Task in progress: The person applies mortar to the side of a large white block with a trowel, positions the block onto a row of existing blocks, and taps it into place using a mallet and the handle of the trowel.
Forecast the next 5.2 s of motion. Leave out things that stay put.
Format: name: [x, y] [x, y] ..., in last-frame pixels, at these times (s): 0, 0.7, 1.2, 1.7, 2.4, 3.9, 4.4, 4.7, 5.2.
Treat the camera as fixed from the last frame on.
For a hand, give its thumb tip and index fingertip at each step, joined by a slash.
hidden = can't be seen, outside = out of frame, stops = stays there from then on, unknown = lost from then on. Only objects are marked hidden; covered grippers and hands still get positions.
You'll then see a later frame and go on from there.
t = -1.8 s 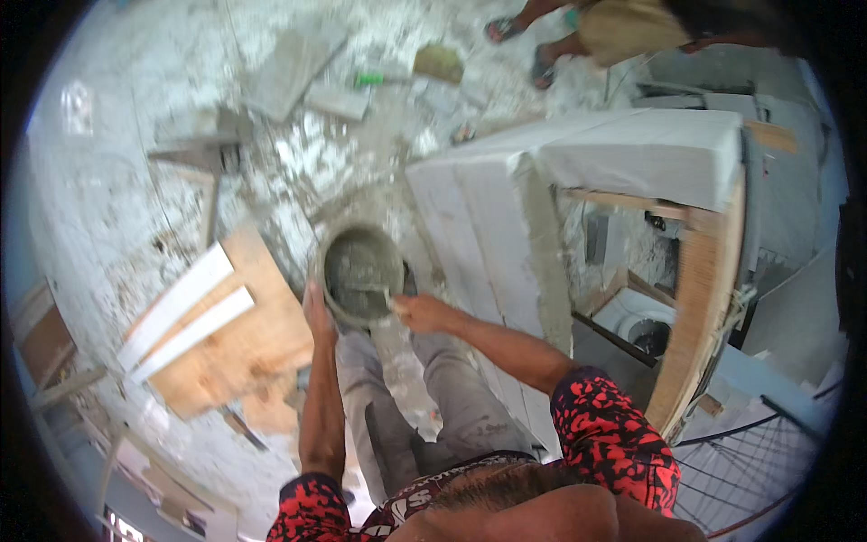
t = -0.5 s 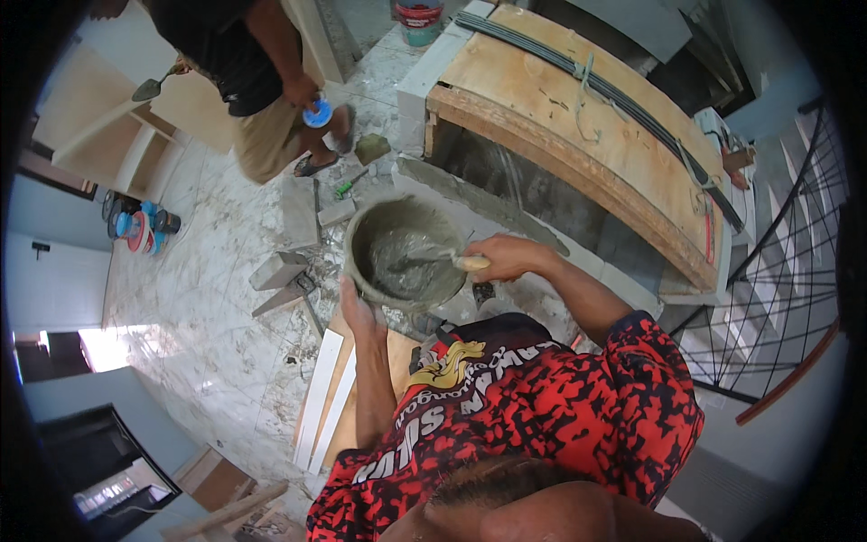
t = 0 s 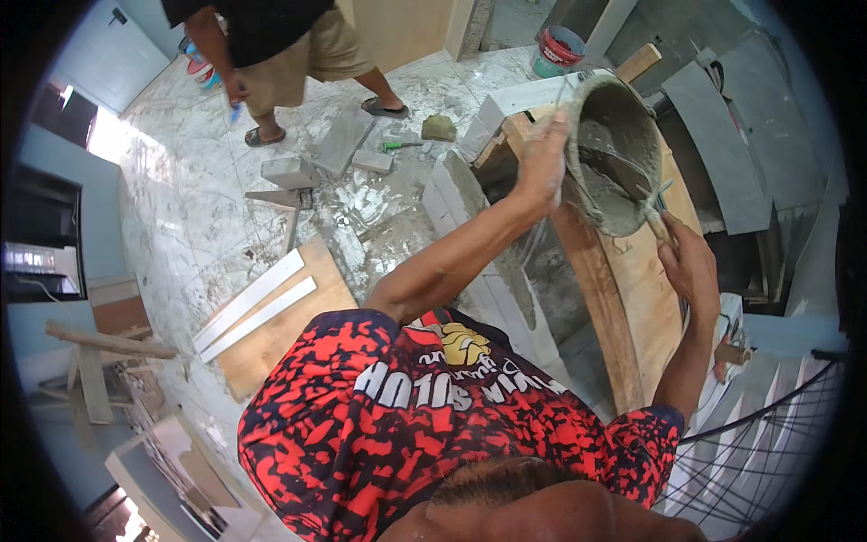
mortar bucket: [612, 154] [647, 187] [639, 165] [629, 153] stops
wooden-handled trowel: [641, 198] [637, 225] [648, 224] [648, 230] [471, 210] [483, 188] [481, 186] [486, 183] [473, 197]
left hand: [553, 114]/[569, 108] [643, 132]/[643, 139] [605, 96]/[616, 108] [515, 77]/[531, 92] [298, 211]/[299, 217] [318, 215]/[318, 222] [317, 218]/[318, 226] [320, 209]/[321, 216] [325, 215]/[324, 220]
right hand: [666, 249]/[667, 217] [662, 262]/[661, 237] [641, 265]/[653, 245] [617, 262]/[638, 251] [462, 237]/[477, 226] [482, 210]/[495, 206] [475, 215]/[490, 207] [484, 210]/[497, 205] [468, 223]/[480, 218]

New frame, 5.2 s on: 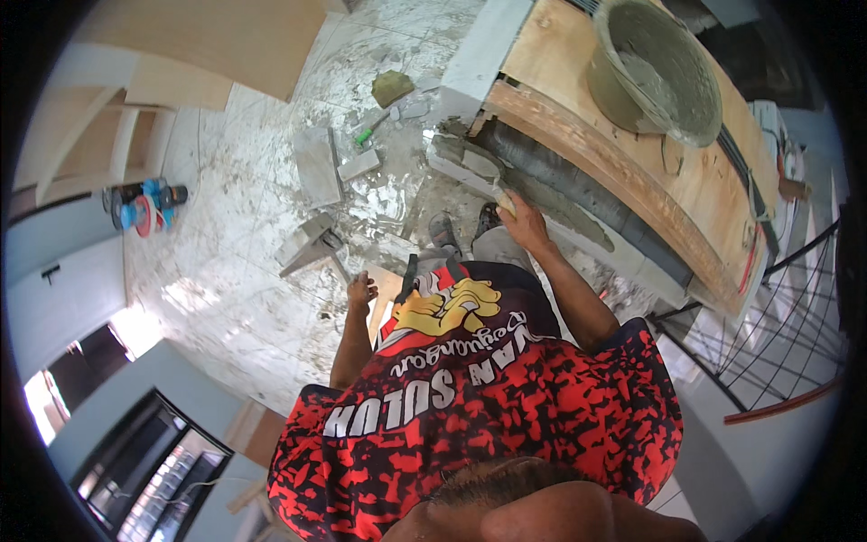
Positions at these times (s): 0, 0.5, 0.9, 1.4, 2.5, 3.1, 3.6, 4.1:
wooden-handled trowel: [489, 178] [470, 163] [518, 176] [473, 174] [477, 176] [494, 156] [548, 189] [702, 98]
left hand: [365, 271]/[367, 273] [366, 274]/[367, 276] [382, 264]/[384, 270] [363, 242]/[366, 248] [330, 235]/[337, 240] [332, 226]/[338, 233] [334, 239]/[338, 244] [348, 186]/[353, 191]
right hand: [502, 211]/[508, 192] [481, 193]/[484, 175] [531, 211]/[533, 191] [504, 202]/[509, 187] [495, 200]/[503, 183] [502, 177]/[514, 168] [553, 217]/[569, 205] [740, 121]/[736, 110]

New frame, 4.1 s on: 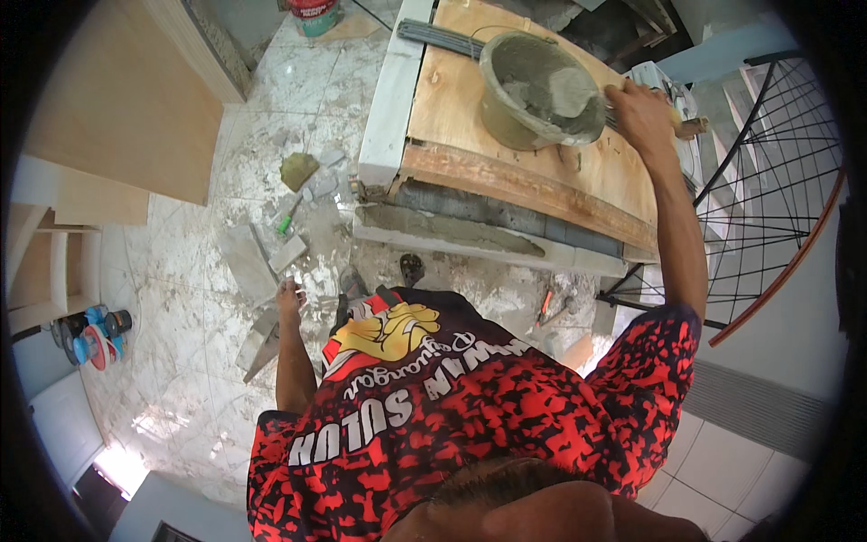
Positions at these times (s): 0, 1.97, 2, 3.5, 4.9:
wooden-handled trowel: [583, 98] [414, 217] [414, 217] [399, 227] [562, 77]
left hand: [290, 278]/[295, 281] [279, 338]/[285, 341] [278, 338]/[284, 342] [290, 327]/[296, 331] [306, 294]/[310, 297]
right hand: [620, 103]/[614, 95] [423, 242]/[431, 231] [424, 239]/[432, 229] [398, 249]/[403, 243] [605, 90]/[604, 87]

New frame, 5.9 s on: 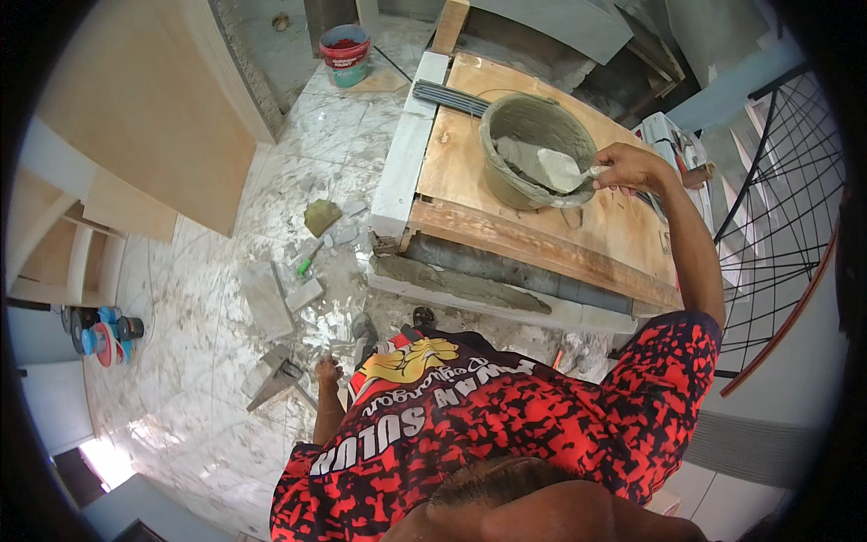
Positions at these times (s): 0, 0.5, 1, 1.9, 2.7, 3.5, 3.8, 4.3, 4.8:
wooden-handled trowel: [569, 172] [599, 167] [448, 286] [404, 242] [434, 274] [443, 272] [536, 206] [572, 135] [573, 168]
left hand: [329, 351]/[331, 355] [318, 339]/[321, 340] [319, 360]/[323, 363] [306, 362]/[312, 366] [305, 378]/[311, 381] [362, 417]/[367, 419] [364, 394]/[368, 395] [371, 308]/[370, 298] [522, 170]/[488, 149]
right hand: [601, 187]/[602, 182] [626, 195]/[626, 189] [483, 301]/[476, 283] [425, 241]/[434, 230] [458, 285]/[463, 271] [458, 280]/[456, 261] [574, 241]/[567, 220] [594, 130]/[593, 126] [600, 160]/[593, 155]

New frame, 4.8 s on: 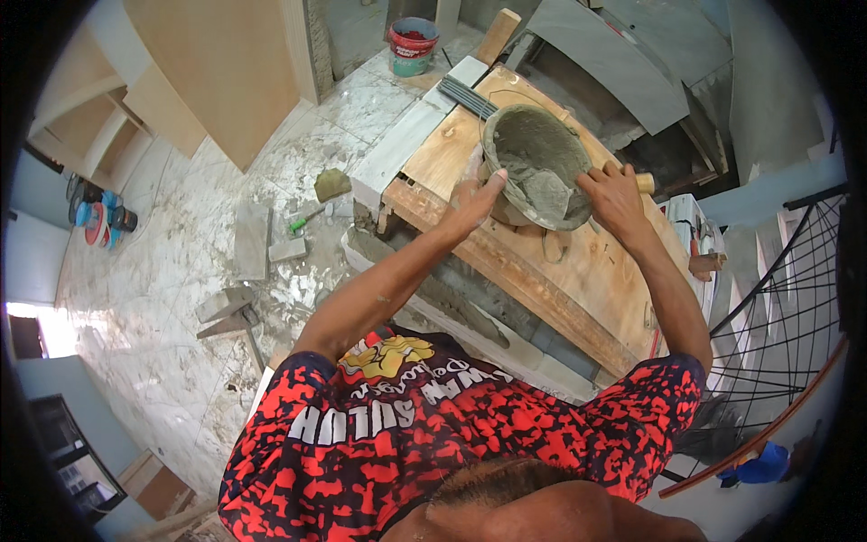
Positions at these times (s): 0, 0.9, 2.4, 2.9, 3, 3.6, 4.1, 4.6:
wooden-handled trowel: [564, 194] [526, 242] [397, 251] [405, 241] [407, 239] [387, 241] [405, 240] [393, 253]
left hand: [505, 174]/[483, 150] [312, 258]/[315, 257] [276, 343]/[279, 344] [298, 375]/[299, 377] [299, 378]/[301, 379] [309, 398]/[312, 399] [306, 409]/[310, 409] [307, 421]/[310, 420]
right hand: [594, 194]/[588, 186] [499, 283]/[513, 267] [410, 279]/[417, 265] [409, 266]/[416, 253] [409, 269]/[416, 254] [382, 266]/[391, 253] [407, 265]/[412, 257] [399, 274]/[408, 261]

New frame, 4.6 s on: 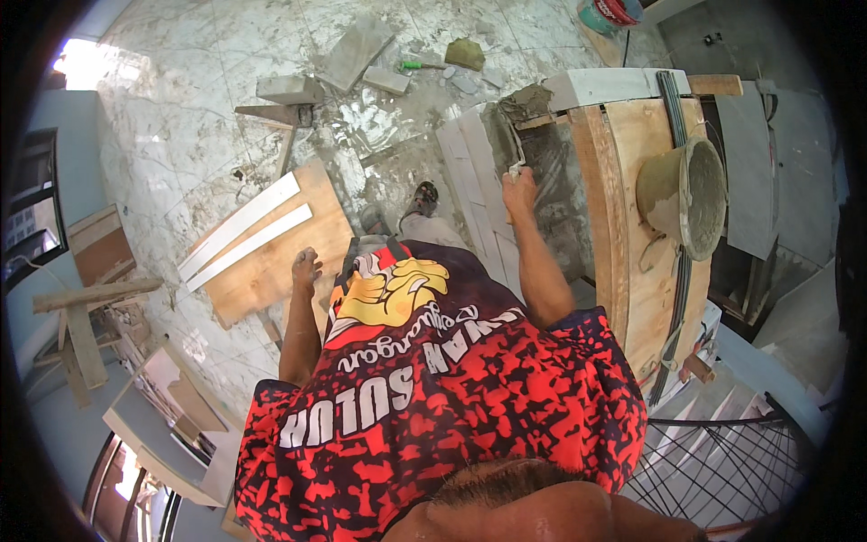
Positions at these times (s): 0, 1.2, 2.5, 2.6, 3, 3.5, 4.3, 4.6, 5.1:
wooden-handled trowel: [515, 153] [533, 150] [557, 178] [557, 189] [557, 215] [495, 151] [494, 167] [563, 166] [714, 220]
left hand: [312, 249]/[313, 249] [320, 256]/[321, 254] [319, 265]/[322, 265] [317, 263]/[319, 262] [316, 260]/[318, 259] [300, 261]/[302, 259] [324, 250]/[325, 249] [338, 247]/[339, 248] [318, 228]/[322, 227]
right hand: [507, 174]/[520, 170] [521, 170]/[532, 165] [538, 192]/[551, 191] [535, 203]/[544, 203] [544, 228]/[544, 228] [490, 156]/[488, 164] [492, 177]/[490, 181] [552, 194]/[555, 187] [715, 248]/[725, 245]

